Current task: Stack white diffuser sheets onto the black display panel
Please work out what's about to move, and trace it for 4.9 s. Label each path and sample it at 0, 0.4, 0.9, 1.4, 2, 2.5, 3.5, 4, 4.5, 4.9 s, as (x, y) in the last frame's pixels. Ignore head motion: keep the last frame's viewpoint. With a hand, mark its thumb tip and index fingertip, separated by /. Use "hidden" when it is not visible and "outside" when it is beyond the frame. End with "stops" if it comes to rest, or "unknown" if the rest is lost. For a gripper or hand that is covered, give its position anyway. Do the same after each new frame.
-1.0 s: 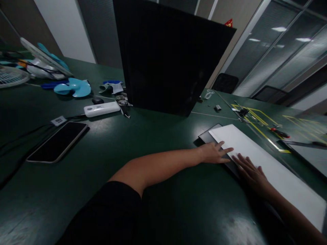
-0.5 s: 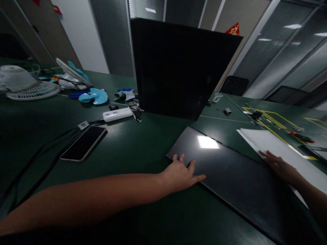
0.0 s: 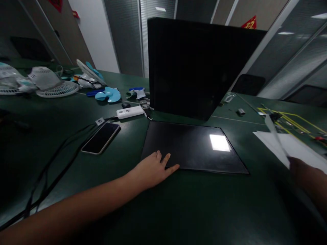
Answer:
translucent white diffuser sheet: (284, 150) (227, 147) (196, 145) (196, 145) (197, 146) (197, 146) (197, 146) (197, 146) hidden hidden
translucent white diffuser sheet: (301, 150) (301, 150) (301, 150) (301, 150) (301, 150) (301, 150) (275, 150) (211, 149) (199, 146) (198, 146)
left hand: (157, 176)/(178, 168) (162, 168)/(177, 164) (162, 155)/(163, 144) (161, 154)/(161, 139) (160, 155)/(161, 141) (161, 154)/(161, 142) (161, 155)/(161, 142) (163, 156)/(161, 140) (163, 160)/(162, 140) (160, 158)/(166, 144)
right hand: (289, 163)/(288, 159) (220, 165)/(208, 156) (215, 167)/(207, 152) (239, 154)/(241, 156) (247, 153)/(246, 152) (270, 156)/(281, 159) (268, 149)/(269, 148) (229, 160)/(223, 148) (238, 153)/(239, 153) (262, 153)/(267, 149)

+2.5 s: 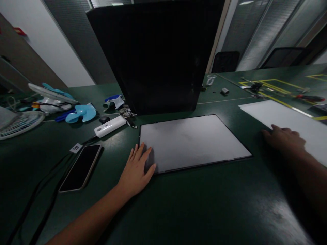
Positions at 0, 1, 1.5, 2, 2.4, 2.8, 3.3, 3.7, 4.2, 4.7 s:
translucent white diffuser sheet: (289, 126) (267, 125) (203, 143) (191, 143) stops
translucent white diffuser sheet: hidden hidden (279, 128) (279, 128) (279, 128) (279, 128) (279, 128) (275, 130) (274, 130) (223, 138)
right hand: (263, 129)/(273, 127) (259, 124)/(260, 121) (224, 146)/(217, 135) (231, 136)/(233, 134) (254, 128)/(258, 122) (263, 129)/(274, 128) (255, 128)/(265, 131) (252, 129)/(263, 129) (255, 128)/(257, 134) (227, 154)/(216, 150)

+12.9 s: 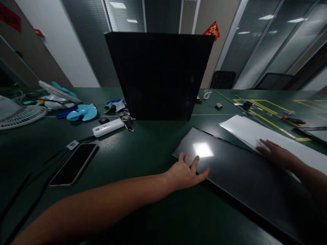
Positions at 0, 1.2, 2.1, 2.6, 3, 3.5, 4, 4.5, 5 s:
black display panel: (243, 174) (167, 148) hidden hidden hidden hidden hidden hidden hidden
translucent white diffuser sheet: hidden (260, 139) (260, 139) (260, 139) (260, 139) (260, 137) (207, 148) (197, 153) (188, 151)
glossy opaque white sheet: (273, 146) (216, 170) (179, 146) (177, 146) (184, 150) (184, 150) (184, 150) (184, 150) hidden
left hand: (197, 177)/(208, 171) (147, 163)/(144, 148) (146, 166)/(147, 157) (138, 163)/(145, 152) (143, 163)/(145, 152) (146, 167)/(147, 153) stops
right hand: (259, 147)/(260, 142) (198, 182)/(189, 167) (185, 156)/(177, 152) (213, 142)/(220, 136) (253, 140)/(265, 135) (261, 145)/(263, 142) (205, 172)/(194, 166) (225, 147)/(230, 147) (224, 145)/(219, 137)

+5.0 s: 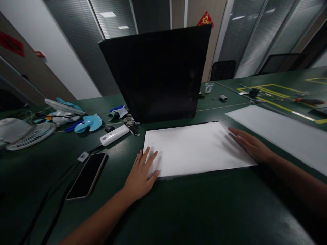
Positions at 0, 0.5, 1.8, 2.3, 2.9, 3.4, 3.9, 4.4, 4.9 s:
translucent white diffuser sheet: (281, 133) (281, 133) (204, 149) (203, 149) (199, 149) (196, 148) (193, 150) stops
left hand: (158, 170)/(156, 154) (157, 171)/(158, 157) (157, 169)/(155, 154) (163, 178)/(158, 155) stops
right hand: (236, 138)/(229, 130) (263, 133)/(273, 133) (233, 142)/(234, 134) (234, 137)/(236, 133) (236, 137)/(243, 130) (233, 139)/(232, 131) (249, 134)/(247, 126) unknown

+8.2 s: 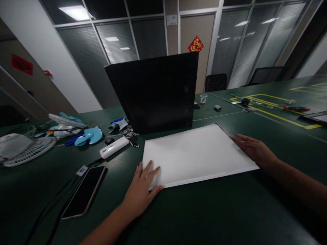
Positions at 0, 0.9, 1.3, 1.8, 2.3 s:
translucent white diffuser sheet: (194, 154) (228, 166) (266, 180) (319, 160) (298, 150)
left hand: (160, 186)/(158, 168) (162, 189)/(169, 185) (191, 179)/(193, 173) (227, 160)/(241, 156) (228, 156)/(239, 155)
right hand: (240, 140)/(235, 133) (270, 160)/(257, 152) unknown

